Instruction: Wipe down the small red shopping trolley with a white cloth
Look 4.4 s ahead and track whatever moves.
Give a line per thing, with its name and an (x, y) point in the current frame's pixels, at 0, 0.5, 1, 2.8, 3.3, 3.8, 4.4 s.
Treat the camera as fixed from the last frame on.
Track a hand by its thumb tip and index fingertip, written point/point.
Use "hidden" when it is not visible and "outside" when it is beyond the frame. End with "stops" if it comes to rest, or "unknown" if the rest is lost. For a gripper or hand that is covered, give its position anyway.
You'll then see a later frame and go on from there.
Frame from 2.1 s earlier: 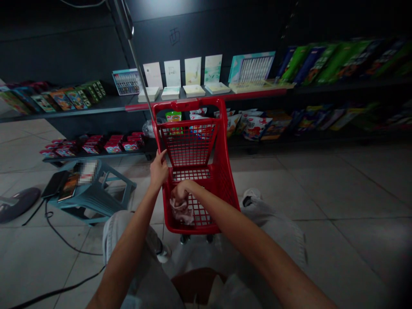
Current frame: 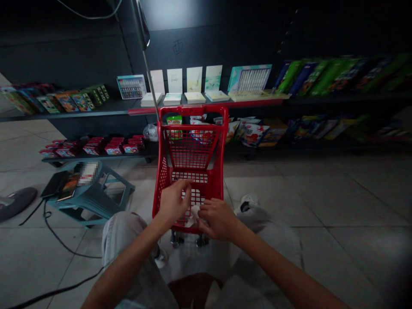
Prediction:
small red shopping trolley: (191, 170) (189, 168) (188, 162) (205, 162) (217, 162) (216, 162) (211, 159)
white cloth: (194, 215) hidden hidden (209, 178) (204, 193) (205, 191) (221, 158)
left hand: (189, 188)/(194, 183) (203, 209)/(198, 213) (193, 203)/(188, 203) (180, 186)/(173, 195) (187, 182)/(179, 194) (184, 183)/(176, 193) (177, 177)/(172, 187)
right hand: (197, 224)/(201, 222) (200, 217)/(202, 217) (188, 207)/(191, 206) (209, 171)/(210, 171) (210, 194)/(205, 195) (209, 186)/(208, 183) (225, 158)/(226, 158)

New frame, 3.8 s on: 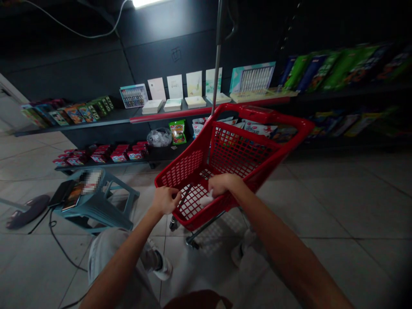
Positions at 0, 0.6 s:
white cloth: (206, 200) (221, 164)
left hand: (182, 191)/(175, 202) (175, 185)/(171, 196)
right hand: (209, 194)/(209, 191) (225, 163)/(227, 163)

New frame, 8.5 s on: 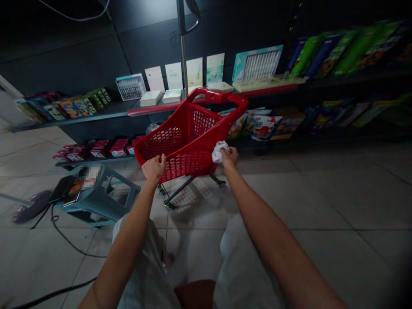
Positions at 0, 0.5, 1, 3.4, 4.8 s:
white cloth: (220, 151) (207, 160) hidden hidden (221, 133)
left hand: (163, 155)/(160, 162) (166, 155)/(163, 162) (172, 157)/(170, 164) (165, 162)/(162, 170) (170, 157)/(169, 162)
right hand: (221, 148)/(223, 147) (205, 156)/(207, 156) (165, 181)/(166, 182) unknown

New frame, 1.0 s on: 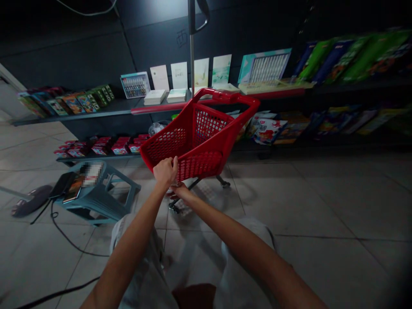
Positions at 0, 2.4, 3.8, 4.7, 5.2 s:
small red shopping trolley: (194, 143) (195, 146) (192, 151) stops
white cloth: hidden hidden (228, 135) (278, 139) (281, 136)
left hand: (177, 157)/(173, 165) (169, 162)/(165, 170) (175, 157)/(173, 162) (170, 159)/(171, 162) (167, 159)/(166, 161)

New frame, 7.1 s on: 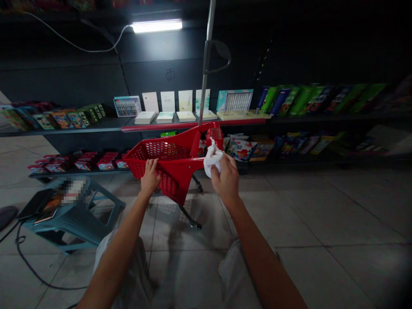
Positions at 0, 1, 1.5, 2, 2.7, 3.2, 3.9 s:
small red shopping trolley: (177, 163) (169, 160) (167, 159) (165, 157) (164, 159) (164, 163) (166, 159)
white cloth: (212, 160) (185, 160) (175, 165) (175, 164) (183, 167) (190, 154) (206, 133)
left hand: (159, 173)/(158, 158) (186, 184)/(164, 163) (173, 178)/(158, 160) (174, 173)/(167, 157) (165, 177)/(160, 160) (157, 176)/(151, 161) (157, 176)/(152, 160)
right hand: (213, 166)/(213, 154) (186, 166)/(190, 164) (179, 171)/(174, 162) (176, 166)/(174, 159) (186, 170)/(179, 161) (194, 154)/(186, 147) (211, 130)/(209, 128)

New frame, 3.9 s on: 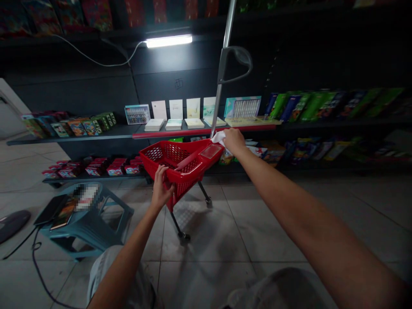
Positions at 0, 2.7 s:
white cloth: (220, 139) (199, 150)
left hand: (172, 183)/(168, 167) (164, 183)/(158, 167)
right hand: (225, 137)/(223, 134) (202, 164)/(208, 158)

